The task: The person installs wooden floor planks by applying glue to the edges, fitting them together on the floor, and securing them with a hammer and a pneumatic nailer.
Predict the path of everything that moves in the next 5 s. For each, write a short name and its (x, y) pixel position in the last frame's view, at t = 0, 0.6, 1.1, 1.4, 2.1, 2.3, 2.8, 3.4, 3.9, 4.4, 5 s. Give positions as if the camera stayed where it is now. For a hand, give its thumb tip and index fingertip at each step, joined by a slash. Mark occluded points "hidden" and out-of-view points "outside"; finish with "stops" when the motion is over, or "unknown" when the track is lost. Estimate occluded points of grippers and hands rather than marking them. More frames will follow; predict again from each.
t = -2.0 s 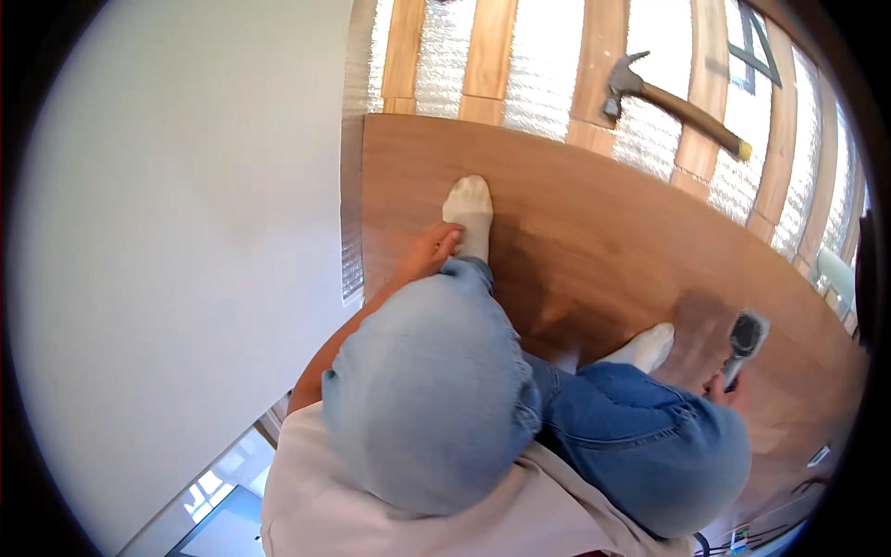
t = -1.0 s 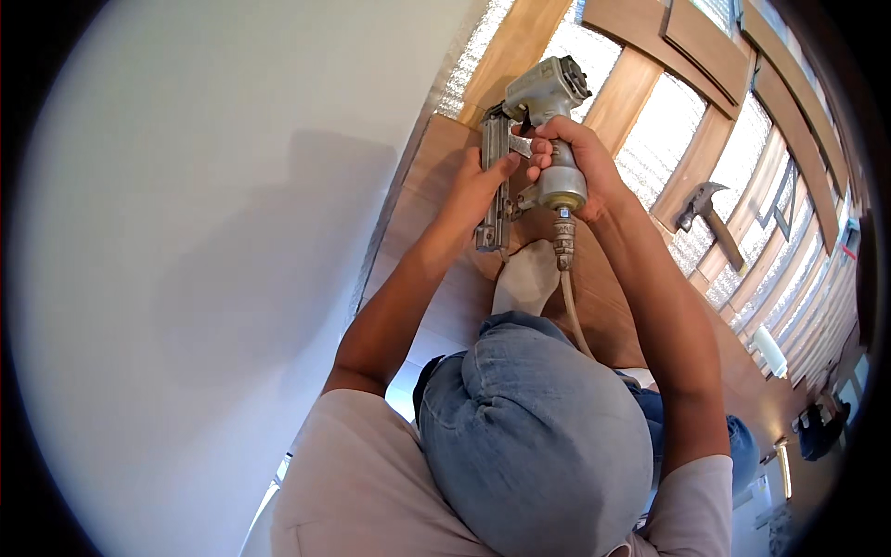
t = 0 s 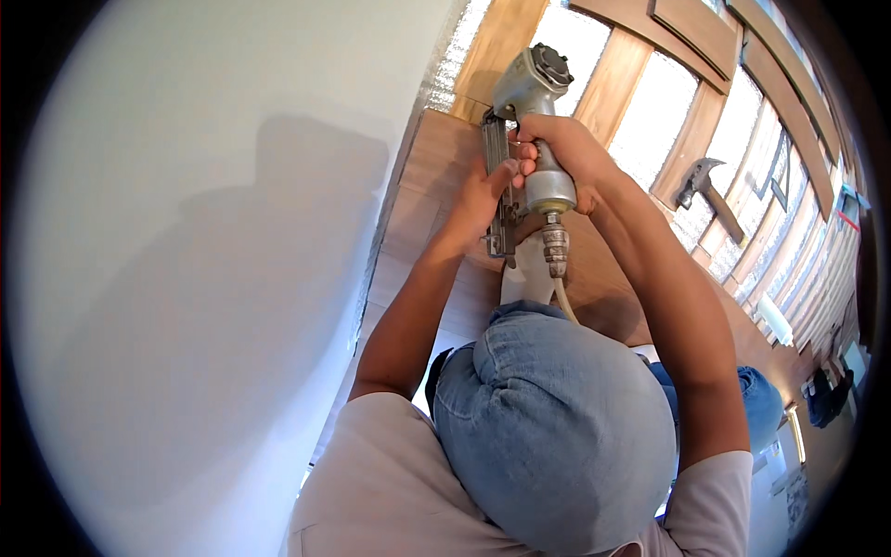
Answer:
silver pneumatic nailer: (532, 128) (637, 173) (663, 178) (667, 179) (721, 235) (727, 243) (739, 256) (765, 282) (777, 298) (778, 314) (777, 362)
left hand: (514, 163)/(512, 151) (591, 210)/(585, 211) (602, 220)/(602, 224) (603, 231)/(602, 225) (670, 276)/(664, 285) (677, 280)/(666, 291) (680, 288)/(666, 303) (600, 161)/(596, 160) (590, 153)/(585, 154) (584, 153)/(574, 146) (561, 145)/(547, 140)
right hand: (520, 135)/(523, 142) (614, 185)/(604, 190) (628, 197)/(616, 199) (637, 208)/(622, 209) (697, 256)/(688, 260) (705, 263)/(693, 262) (716, 275)/(702, 269) (730, 290)/(720, 286) (735, 298)/(727, 296) (748, 313)/(741, 313) (711, 358)/(736, 353)

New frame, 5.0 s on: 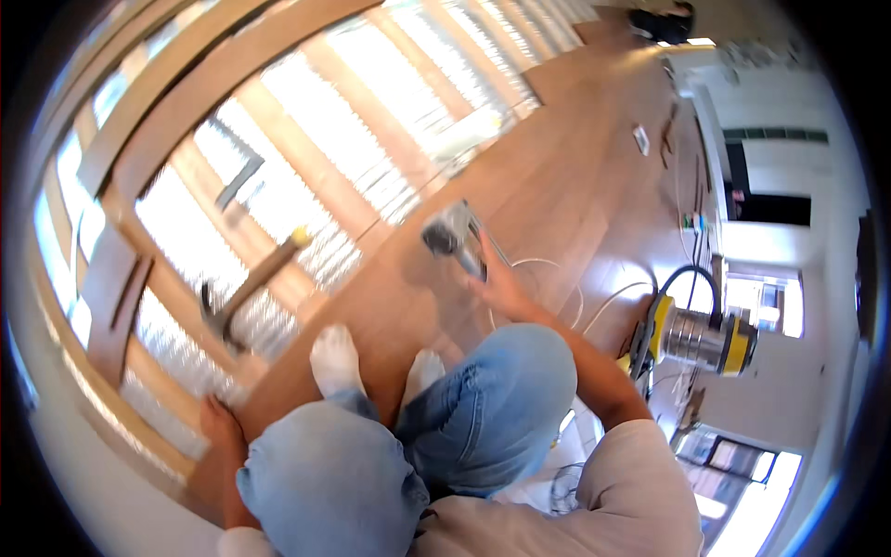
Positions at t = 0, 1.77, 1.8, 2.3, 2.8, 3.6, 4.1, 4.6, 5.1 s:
silver pneumatic nailer: (458, 240) hidden hidden hidden (533, 315) stops
claw hammer with wooden handle: (252, 284) (226, 251) (226, 253) (246, 207) stops
metal try square: (238, 164) (238, 164) (238, 164) (242, 150) (260, 76) (436, 76) (460, 72) stops
white glue bottle with yellow cap: (466, 135) (466, 135) (466, 135) (483, 137) (485, 126) (470, 126) (438, 180) (442, 183) (464, 151)
medium-length wooden floor plank: (216, 77) (216, 77) (216, 77) (216, 77) (216, 77) (216, 77) (282, 55) (289, 39) (257, 8)
left hand: (215, 397)/(215, 398) (213, 284)/(209, 253) (212, 285)/(207, 254) (272, 203)/(251, 196) (233, 142)/(223, 143) (362, 99)/(338, 80) (246, 127)/(225, 92) (261, 98)/(248, 50) (241, 70)/(230, 24)
right hand: (470, 283)/(488, 229) (473, 192)/(491, 175) (465, 183)/(486, 162) (461, 148)/(474, 145) (460, 135)/(480, 134) (424, 97)/(430, 96) (451, 98)/(460, 95) (437, 186)/(468, 193) (449, 168)/(468, 178)

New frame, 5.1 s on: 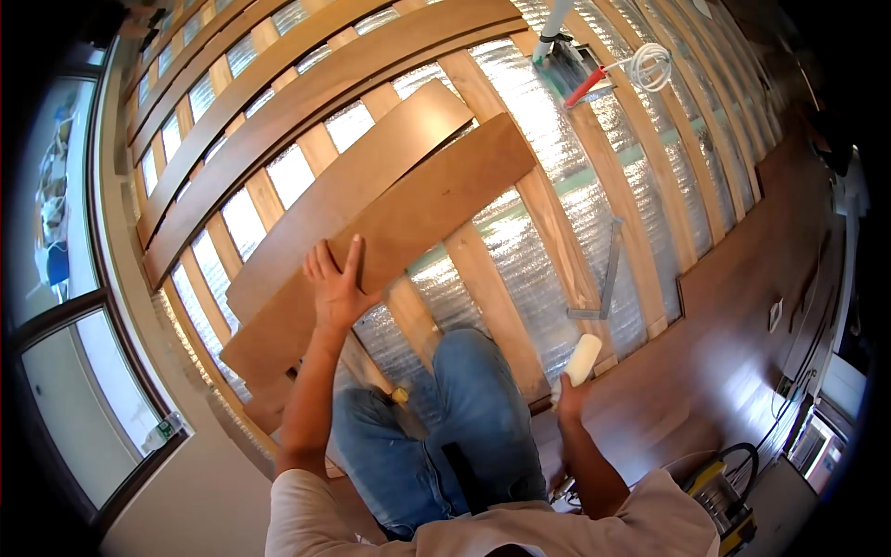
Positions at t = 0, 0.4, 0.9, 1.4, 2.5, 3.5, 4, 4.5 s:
white glue bottle with yellow cap: (579, 363) (618, 248) (625, 220) (624, 208) stops
medium-length wooden floor plank: (384, 238) (348, 192) (337, 201) (344, 202) (330, 201) stops
long wooden floor plank: (309, 96) (309, 96) (309, 96) (309, 96) (307, 110) (350, 149) (474, 338) (487, 404)
left hand: (381, 286)/(359, 235) (328, 252)/(306, 197) (332, 242)/(307, 201) (303, 200)/(307, 206) (308, 205)/(309, 202) (304, 199)/(301, 197) (271, 387)/(275, 355) (289, 454)/(292, 437)
right hand: (561, 374)/(577, 375) (621, 265)/(636, 255) (633, 229)/(644, 210) (552, 164)/(557, 150) (287, 146)/(252, 122) (316, 180)/(245, 154) (595, 396)/(543, 333) (616, 435)/(583, 431)

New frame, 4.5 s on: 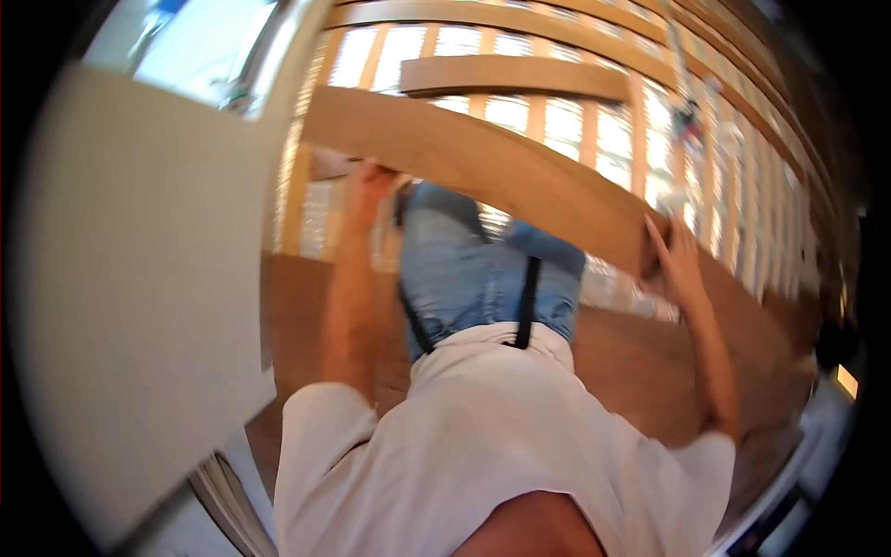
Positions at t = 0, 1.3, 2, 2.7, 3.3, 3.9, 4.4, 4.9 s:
metal try square: (642, 237) (642, 237) (642, 237) (638, 301) (630, 351) stops
long wooden floor plank: (578, 202) (527, 271) (576, 261) (570, 225) (577, 221) (579, 233) (595, 239) (620, 244)
left hand: (375, 158)/(390, 151) (357, 277)/(359, 274) (379, 252)/(385, 245) (365, 194)/(370, 198) (382, 179)/(386, 176) (381, 185)/(386, 188) (379, 185)/(380, 189) (476, 198)/(473, 202)
right hand: (649, 282)/(651, 218) (509, 297)/(493, 253) (632, 286)/(623, 249) (629, 257)/(635, 255) (635, 364)/(627, 362) (600, 280)/(596, 277) (598, 250)/(593, 244) (661, 268)/(655, 262)

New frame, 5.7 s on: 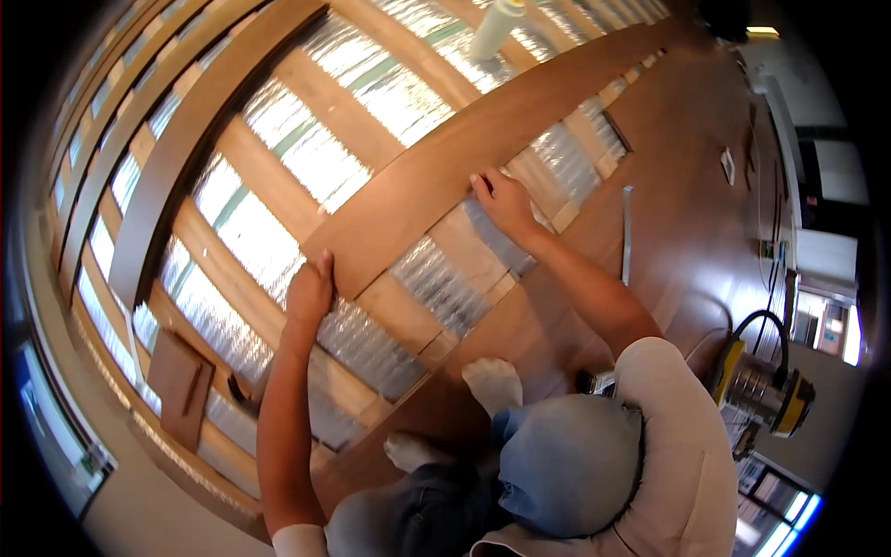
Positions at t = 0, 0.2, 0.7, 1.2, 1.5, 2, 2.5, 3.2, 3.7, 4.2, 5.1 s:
long wooden floor plank: (136, 111) (136, 111) (136, 111) (136, 111) (136, 111) (129, 114) (117, 99) hidden (481, 176) (436, 370) (424, 296)
left hand: (328, 256)/(317, 278) (278, 242)/(275, 260) (202, 238)/(202, 240) (212, 233)/(212, 233) (221, 237)/(217, 234) (242, 246)/(236, 244) (237, 247)/(233, 244) (230, 246)/(227, 243) (160, 447)/(161, 408) (143, 491)/(147, 500) (205, 492)/(214, 489)
right hand: (474, 177)/(479, 186) (474, 131)/(478, 138) (397, 143)/(400, 142) (418, 145)/(414, 140) (355, 99)/(358, 91) (194, 76)/(175, 61) (165, 74)/(169, 59) unknown

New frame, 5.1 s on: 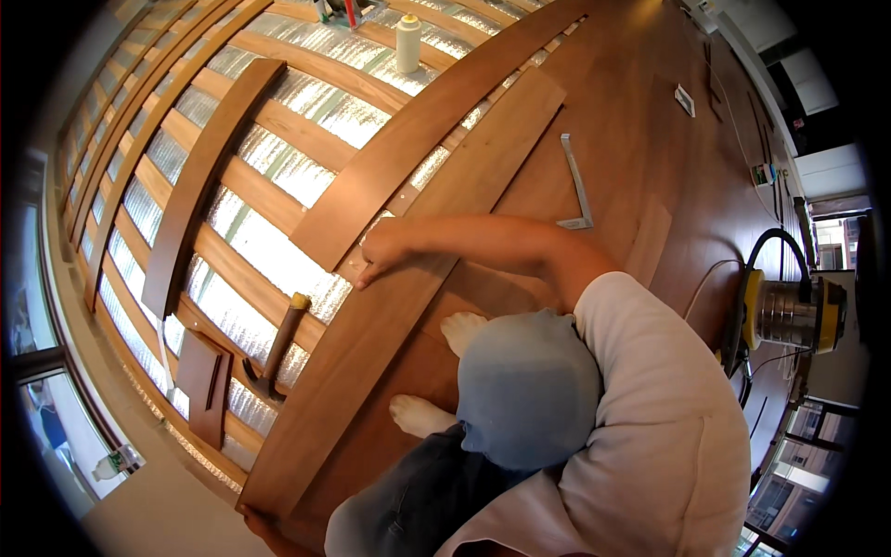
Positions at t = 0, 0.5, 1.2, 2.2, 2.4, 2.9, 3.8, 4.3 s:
white glue bottle with yellow cap: (408, 43) (408, 43) (408, 43) (408, 43) (412, 64) (456, 90) (552, 218) (558, 215)
long wooden floor plank: (405, 276) (409, 295) (361, 352) (397, 279) stops
left hand: (236, 499)/(248, 501) (253, 496)/(258, 500) (267, 490)/(261, 494) (342, 358)/(332, 344) (343, 366)/(334, 349) (350, 364)/(336, 346) (379, 368)/(341, 332) (372, 376)/(345, 329)
right hand: (364, 290)/(388, 263) (373, 297)/(399, 273) (388, 263)/(390, 255) (375, 78)/(380, 81) (442, 116)/(448, 106) (461, 71)/(474, 64) (545, 223)/(564, 204) (539, 229)/(550, 213)

